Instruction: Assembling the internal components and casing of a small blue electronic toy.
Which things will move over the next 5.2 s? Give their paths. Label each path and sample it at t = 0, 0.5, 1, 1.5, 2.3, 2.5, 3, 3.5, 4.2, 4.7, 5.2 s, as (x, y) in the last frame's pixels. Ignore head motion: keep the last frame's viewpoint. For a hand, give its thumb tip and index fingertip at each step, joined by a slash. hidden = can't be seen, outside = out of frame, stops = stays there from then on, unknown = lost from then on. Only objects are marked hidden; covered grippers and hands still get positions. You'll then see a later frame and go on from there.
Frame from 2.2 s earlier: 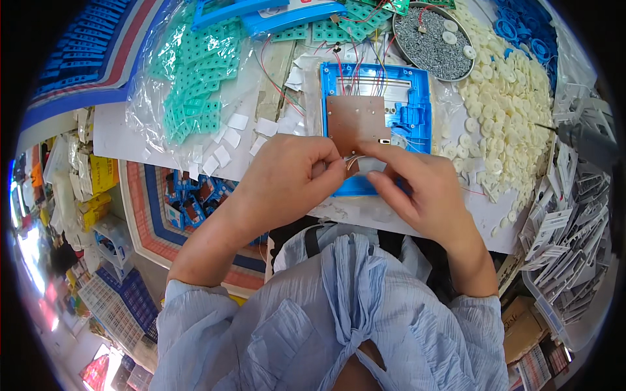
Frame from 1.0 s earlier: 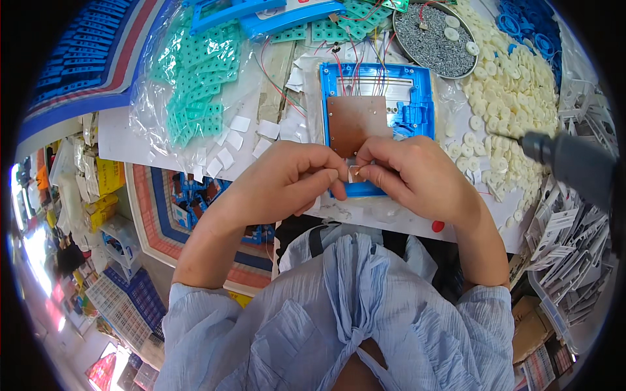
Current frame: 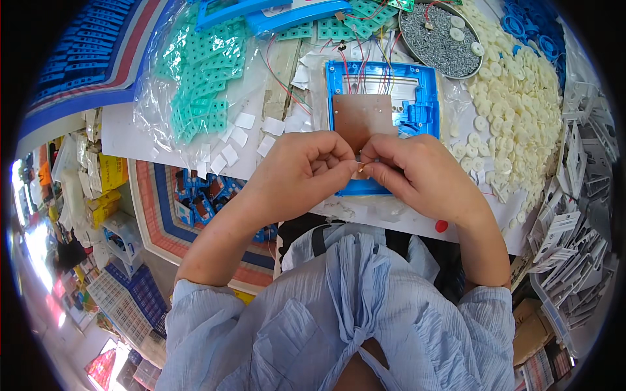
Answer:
small copper-coloured square board: (360, 171) (360, 170) hidden hidden hidden hidden (377, 177) hidden hidden (360, 162) (351, 163)
red wire with small end component: hidden hidden hidden hidden hidden hidden hidden hidden hidden (318, 179) (322, 156)
left hand: (345, 167)/(346, 169) (351, 166)/(351, 168) (375, 180)/(378, 178) (374, 176)/(378, 170) (372, 178)/(368, 176) (363, 177)/(359, 172) (364, 184)/(365, 161) (342, 175)/(345, 172) (346, 181)/(342, 178) (279, 170)/(287, 159) (307, 150)/(306, 155)
right hand: (370, 171)/(373, 161) (376, 170)/(377, 160) (389, 187)/(386, 171) (390, 179)/(387, 164) (387, 181)/(387, 179) (389, 181)/(390, 178) (388, 181)/(390, 180) (382, 184)/(384, 173) (367, 199)/(370, 170) (373, 209)/(368, 164) (370, 200)/(361, 155)

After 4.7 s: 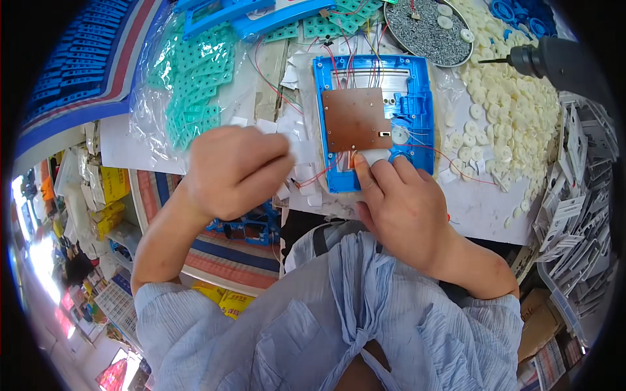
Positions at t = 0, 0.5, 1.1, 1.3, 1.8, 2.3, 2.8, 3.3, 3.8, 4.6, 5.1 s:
red wire with small end component: (311, 180) (314, 156) (331, 147) (326, 147) (330, 142) (335, 150) (335, 153) (333, 160) (400, 165) (399, 177) (400, 181)
left hand: (271, 174)/(278, 162) (297, 152)/(298, 157) (325, 127)/(320, 139) (323, 118)/(321, 132) (322, 107)/(332, 127) (328, 116)/(330, 138) (321, 119)/(325, 139) (314, 133)/(313, 121) (381, 182)/(390, 132) (384, 195)/(391, 188) (380, 195)/(397, 185)
right hand: (370, 206)/(361, 161) (366, 197)/(353, 152) (377, 197)/(351, 158) (380, 195)/(349, 156) (378, 205)/(355, 162) (370, 198)/(349, 157) (382, 195)/(358, 157) (381, 201)/(360, 161) (405, 181)/(399, 149) (423, 195)/(422, 183) (414, 193)/(414, 183)

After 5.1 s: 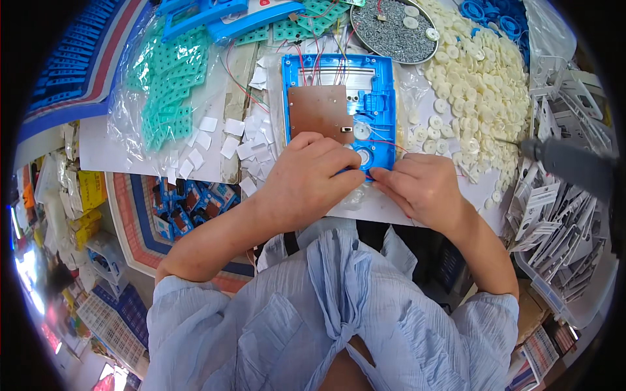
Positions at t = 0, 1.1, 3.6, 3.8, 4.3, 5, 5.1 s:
red wire with small end component: (366, 174) (348, 166) stops
thin dark wire pair: hidden (343, 65) (348, 93) (349, 93) (352, 92) hidden hidden
left hand: (347, 188)/(363, 177) (318, 77)/(313, 60) (350, 84)/(351, 78) (350, 83)/(349, 78) (349, 89)/(344, 86) (345, 110)/(349, 101) (345, 102)/(347, 94)
right hand: (381, 186)/(380, 176) (350, 62)/(355, 55) (372, 109)/(365, 102) (368, 106)/(363, 99) (369, 107)/(367, 95) (374, 125)/(369, 111) (375, 122)/(369, 107)

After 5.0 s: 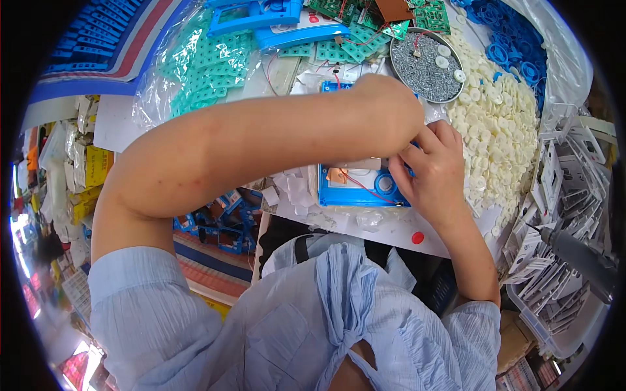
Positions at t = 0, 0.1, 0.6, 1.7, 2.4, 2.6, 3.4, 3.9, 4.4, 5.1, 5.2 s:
left hand: (373, 137)/(377, 129) (373, 130)/(375, 122) (377, 118)/(379, 111) (387, 120)/(390, 116) (384, 116)/(389, 114) (378, 108)/(380, 104) (362, 114)/(363, 107) (368, 112)/(370, 106) (381, 115)/(375, 112) (382, 111)/(376, 106) (380, 111)/(375, 105)
right hand: (397, 156)/(394, 142) (398, 153)/(395, 139) (396, 152)/(390, 133) (403, 142)/(395, 126) (397, 140)/(393, 127) (399, 143)/(395, 129) (393, 132)/(397, 126) (395, 131)/(399, 127) (403, 134)/(401, 124) (401, 136)/(398, 127) (397, 138)/(397, 128)

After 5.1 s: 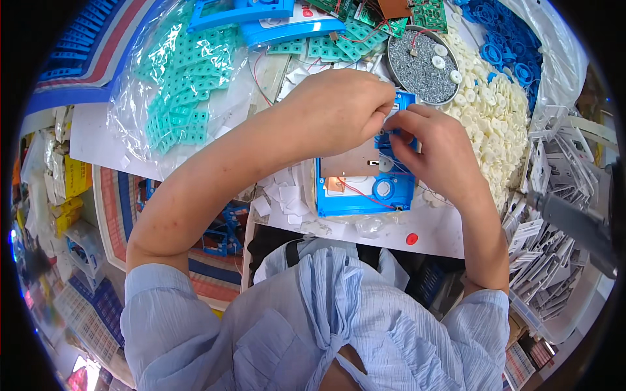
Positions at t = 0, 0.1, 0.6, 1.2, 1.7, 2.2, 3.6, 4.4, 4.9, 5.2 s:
left hand: (380, 114)/(373, 108) (378, 115)/(372, 108) (373, 111)/(371, 103) (371, 107)/(368, 100) (374, 108)/(370, 103) (375, 110)/(370, 105) (367, 122)/(362, 116) (370, 116)/(370, 109) (362, 120)/(358, 113) (372, 104)/(370, 97)
right hand: (397, 139)/(394, 129) (394, 141)/(394, 131) (387, 136)/(391, 130) (394, 136)/(394, 131) (396, 134)/(397, 129) (390, 148)/(386, 130) (387, 168)/(384, 142) (381, 170)/(380, 140) stops

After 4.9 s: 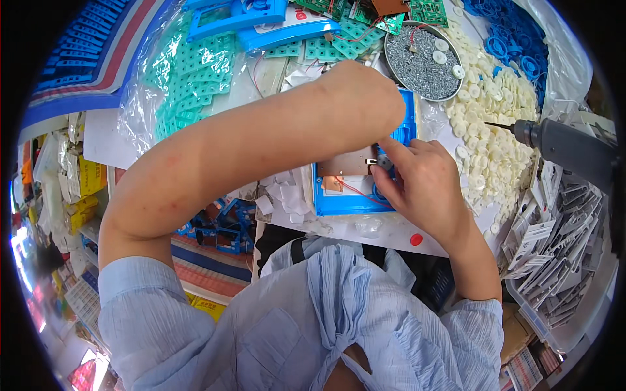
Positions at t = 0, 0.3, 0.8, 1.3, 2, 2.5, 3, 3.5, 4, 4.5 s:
small black switch on wires: hidden hidden (326, 82) (356, 88) (359, 104) (357, 108) (360, 116) (349, 107) (339, 91) (346, 100)
black plastic part: hidden hidden hidden hidden hidden hidden hidden hidden (383, 172) (377, 118)
left hand: (362, 119)/(358, 112) (370, 102)/(369, 95) (327, 88)/(319, 82) (352, 101)/(344, 91) (349, 115)/(348, 109) (347, 116)/(347, 108) (351, 124)/(349, 114) (340, 114)/(335, 108) (332, 99)/(331, 93) (337, 107)/(337, 100)
right hand: (380, 170)/(377, 136) (381, 170)/(379, 137) (380, 172)/(380, 130) (368, 96)/(369, 88) (378, 156)/(369, 94) (381, 159)/(370, 88) outside unknown

